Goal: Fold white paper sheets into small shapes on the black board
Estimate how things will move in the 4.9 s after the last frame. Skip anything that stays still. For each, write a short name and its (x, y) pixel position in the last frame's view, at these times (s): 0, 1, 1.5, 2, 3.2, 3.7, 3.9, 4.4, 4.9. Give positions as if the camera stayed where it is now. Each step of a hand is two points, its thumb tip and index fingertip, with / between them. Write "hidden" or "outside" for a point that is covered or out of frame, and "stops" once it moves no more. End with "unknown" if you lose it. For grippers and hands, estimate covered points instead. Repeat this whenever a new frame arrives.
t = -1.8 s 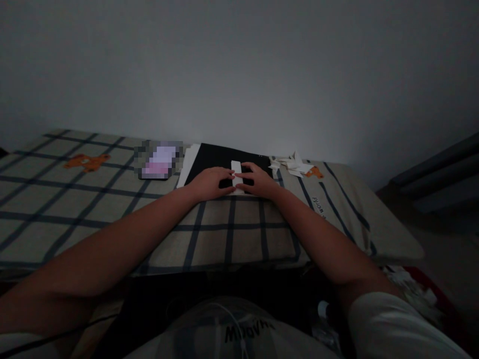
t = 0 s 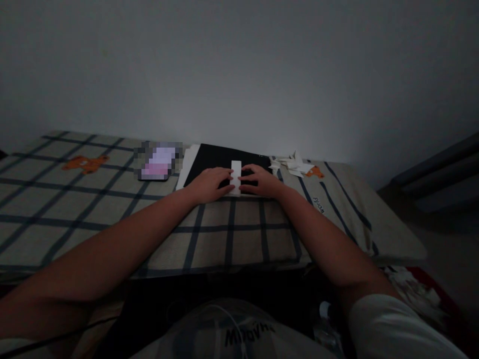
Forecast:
small white folded paper sheet: (236, 177) (235, 181) (235, 181) (230, 183) (231, 180) (233, 168) (234, 172) (228, 172) (229, 175)
left hand: (234, 187)/(234, 181) (232, 190)/(235, 180) (231, 191)/(234, 181) (223, 182)/(229, 180) (218, 177)/(224, 174) (215, 169)/(222, 163) (219, 173)/(227, 166) (217, 177)/(225, 172) (225, 185)/(226, 175)
right hand: (241, 188)/(237, 181) (243, 173)/(240, 175) (244, 168)/(240, 169) (239, 181)/(238, 176) (243, 177)/(241, 176) (247, 170)/(241, 168) (246, 171)/(239, 172) (237, 185)/(231, 184) (232, 190)/(232, 190)

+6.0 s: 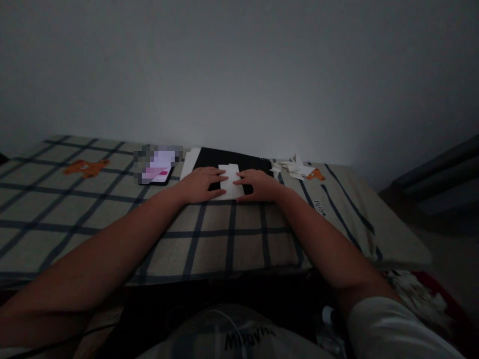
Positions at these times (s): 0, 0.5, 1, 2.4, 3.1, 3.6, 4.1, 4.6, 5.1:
small white folded paper sheet: (231, 182) (231, 182) (230, 182) (231, 172) (232, 185) (230, 191) (231, 179) (232, 174) (228, 179)
left hand: (224, 192)/(228, 179) (224, 193)/(229, 180) (223, 192)/(228, 178) (223, 171)/(225, 165) (227, 176)/(228, 173) (229, 179)/(228, 181) (226, 172)/(225, 173) stops
right hand: (238, 202)/(233, 184) (238, 201)/(234, 184) (238, 199)/(234, 186) (240, 172)/(240, 168) (238, 177)/(233, 167) (235, 178)/(235, 181) (237, 177)/(237, 179) (241, 174)/(238, 171) (239, 178)/(234, 169)

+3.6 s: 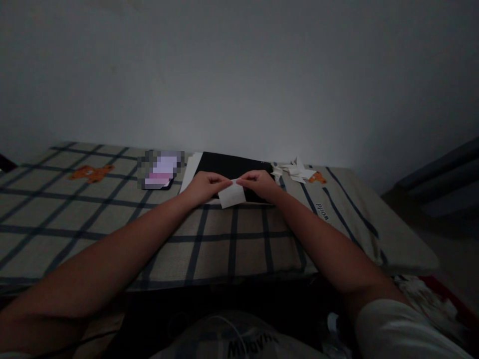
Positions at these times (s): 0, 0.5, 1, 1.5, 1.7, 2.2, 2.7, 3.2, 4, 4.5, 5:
small white folded paper sheet: (232, 194) (233, 183) (234, 178) (230, 183) (228, 183) (227, 183) (229, 184) (229, 184) (230, 187) stops
left hand: (231, 183)/(230, 185) (228, 176)/(227, 177) (226, 174)/(227, 175) (226, 176)/(225, 177) (223, 175)/(224, 176) (224, 175)/(224, 177) (226, 177)/(226, 179) (227, 178)/(226, 178) (229, 181)/(231, 176) stops
right hand: (237, 182)/(236, 184) (239, 181)/(239, 183) (243, 177)/(239, 175) (240, 181)/(236, 172) (239, 190)/(234, 178) (239, 190)/(236, 186) (241, 184)/(239, 186) (239, 183)/(240, 183) (238, 184)/(232, 183) (242, 177)/(238, 178) (237, 179)/(237, 181)

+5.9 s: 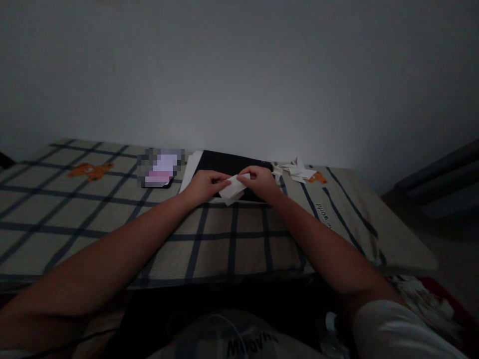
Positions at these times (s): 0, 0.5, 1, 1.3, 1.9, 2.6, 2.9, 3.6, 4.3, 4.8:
small white folded paper sheet: (233, 189) (232, 190) (230, 193) (230, 195) (231, 192) (227, 174) (234, 172) (239, 176) stops
left hand: (231, 183)/(233, 180) (230, 182)/(232, 182) (230, 184)/(230, 185) (230, 184)/(231, 187) (230, 182)/(231, 186) (219, 170)/(218, 161) (223, 176)/(222, 167) (235, 199)/(239, 184) (236, 201)/(238, 184) (237, 203)/(237, 184)

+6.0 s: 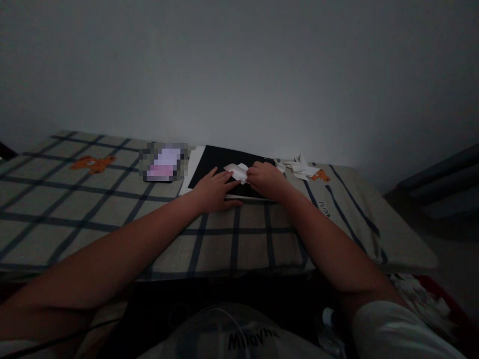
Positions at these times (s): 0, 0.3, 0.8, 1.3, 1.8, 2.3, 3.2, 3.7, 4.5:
right hand: (251, 182)/(250, 185) (252, 184)/(250, 187) (249, 184)/(247, 186) (249, 185)/(246, 185) (249, 183)/(245, 185) (248, 182)/(244, 181) (248, 185)/(246, 187) (248, 186)/(243, 188) (241, 187)/(241, 187)

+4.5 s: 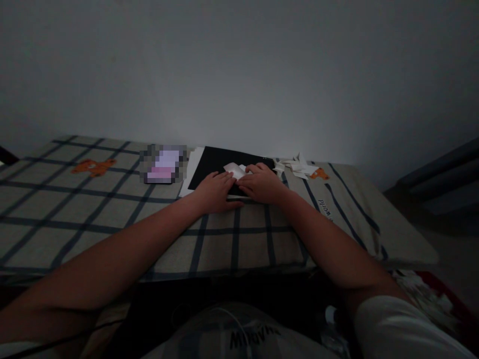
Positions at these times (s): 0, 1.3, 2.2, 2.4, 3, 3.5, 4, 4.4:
small white folded paper sheet: (237, 172) (239, 178) (238, 178) stops
left hand: (243, 204)/(237, 180) (241, 207)/(241, 184) (242, 207)/(240, 183) (241, 207)/(241, 185) (233, 200)/(237, 184) (236, 204)/(241, 180) (241, 205)/(241, 182) (241, 205)/(241, 180)
right hand: (241, 187)/(241, 187) (242, 179)/(234, 169) (242, 180)/(234, 170) (242, 183)/(234, 171) (243, 189)/(233, 174) (245, 177)/(237, 170) (240, 182)/(235, 170) (239, 187)/(234, 174)

